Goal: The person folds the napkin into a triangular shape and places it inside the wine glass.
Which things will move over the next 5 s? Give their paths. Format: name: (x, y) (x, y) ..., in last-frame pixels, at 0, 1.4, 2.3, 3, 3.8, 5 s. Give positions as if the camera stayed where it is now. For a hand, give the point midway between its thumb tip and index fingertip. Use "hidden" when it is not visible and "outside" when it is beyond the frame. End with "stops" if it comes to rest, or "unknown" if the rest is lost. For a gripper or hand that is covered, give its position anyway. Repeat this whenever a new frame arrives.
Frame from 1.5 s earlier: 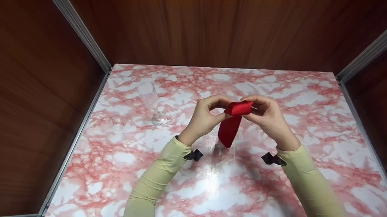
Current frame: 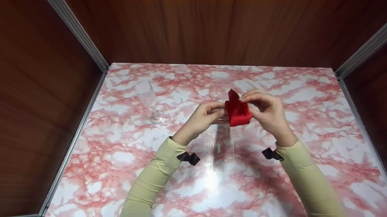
red satin napkin: (238, 112) (230, 110) (228, 97) (232, 96) (232, 96) (234, 101)
left hand: (232, 107) (232, 104) (227, 99) (231, 101) (231, 103) (232, 106)

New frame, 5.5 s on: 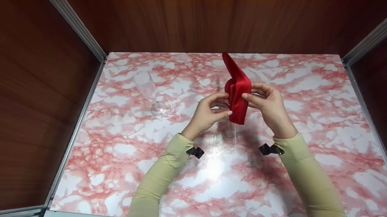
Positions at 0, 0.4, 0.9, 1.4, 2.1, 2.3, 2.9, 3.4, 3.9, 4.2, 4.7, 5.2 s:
red satin napkin: (239, 90) (242, 90) (243, 90) (244, 89) (245, 89) (245, 89) (246, 90) (245, 90) (245, 89) (247, 90) (249, 88) (251, 88)
clear stemmed wine glass: (150, 93) (150, 93) (150, 93) (150, 93) (150, 93) (150, 93) (150, 92) (151, 93) (165, 97) (180, 99) (204, 104) (223, 106)
left hand: (233, 102) (220, 107) (191, 110) (171, 109) (147, 100) (146, 96) (149, 87) (152, 88) (167, 91) (181, 94) (206, 97) (226, 100)
right hand: (247, 89) (250, 89) (251, 89) (252, 89) (253, 89) (253, 89) (254, 89) (254, 89) (255, 89) (255, 89) (259, 88) (260, 89)

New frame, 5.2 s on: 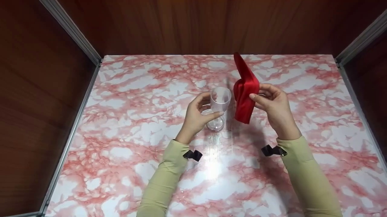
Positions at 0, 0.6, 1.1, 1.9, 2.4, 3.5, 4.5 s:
red satin napkin: (246, 89) (250, 89) (252, 88) (256, 81) (262, 71) (250, 56) (241, 53)
clear stemmed wine glass: (218, 108) (228, 108) stops
left hand: (221, 102) (232, 102) (234, 104) (231, 97) (225, 84) (243, 64) (238, 50)
right hand: (255, 89) (258, 89) (260, 88) (266, 80) (272, 70) (260, 57) (251, 63)

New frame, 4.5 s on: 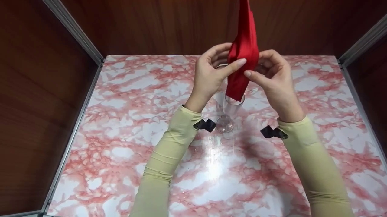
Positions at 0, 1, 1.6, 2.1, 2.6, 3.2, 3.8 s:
red satin napkin: (244, 54) (247, 54) (243, 60) (241, 64) stops
left hand: (240, 51) (242, 56) (239, 79) (241, 85) (241, 78) (240, 67) (240, 72)
right hand: (253, 64) (255, 67) (253, 67) (252, 71) (251, 74) (247, 81) (249, 77)

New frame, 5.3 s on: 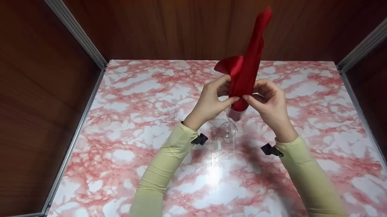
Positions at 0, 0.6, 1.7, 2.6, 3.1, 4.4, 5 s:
red satin napkin: (244, 76) (244, 83) (248, 86) (240, 110) (241, 112) (240, 109) (238, 104)
left hand: (242, 89) (242, 91) (235, 82) (238, 89) (239, 92) (234, 99) (231, 105)
right hand: (249, 90) (253, 90) (248, 102) (248, 109) (250, 111) (245, 106) (247, 106)

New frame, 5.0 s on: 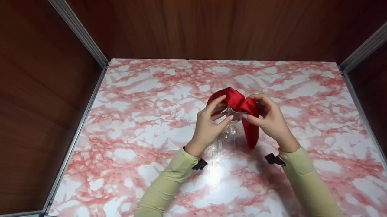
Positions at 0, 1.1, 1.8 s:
red satin napkin: (240, 104) (233, 85) (232, 79)
clear stemmed wine glass: (233, 119) (228, 102) (227, 96)
left hand: (233, 104) (224, 88) (225, 85)
right hand: (249, 106) (241, 85) (240, 78)

